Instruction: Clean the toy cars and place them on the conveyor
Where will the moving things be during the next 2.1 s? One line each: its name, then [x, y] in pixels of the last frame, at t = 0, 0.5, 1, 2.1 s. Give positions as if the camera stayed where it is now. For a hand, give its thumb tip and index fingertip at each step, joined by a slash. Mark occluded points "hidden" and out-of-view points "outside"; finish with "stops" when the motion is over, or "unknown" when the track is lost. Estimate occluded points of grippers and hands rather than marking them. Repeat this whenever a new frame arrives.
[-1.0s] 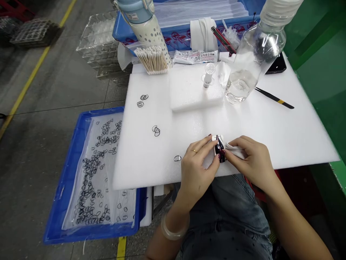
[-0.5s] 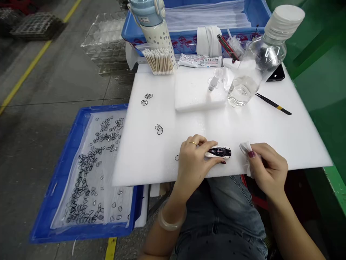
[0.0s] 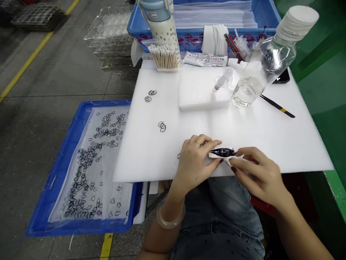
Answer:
white cleaning cloth: [236, 160] [263, 131] stops
right hand: [239, 162]/[231, 157] [237, 155]/[233, 150] [237, 153]/[233, 151] [229, 154]/[230, 146]

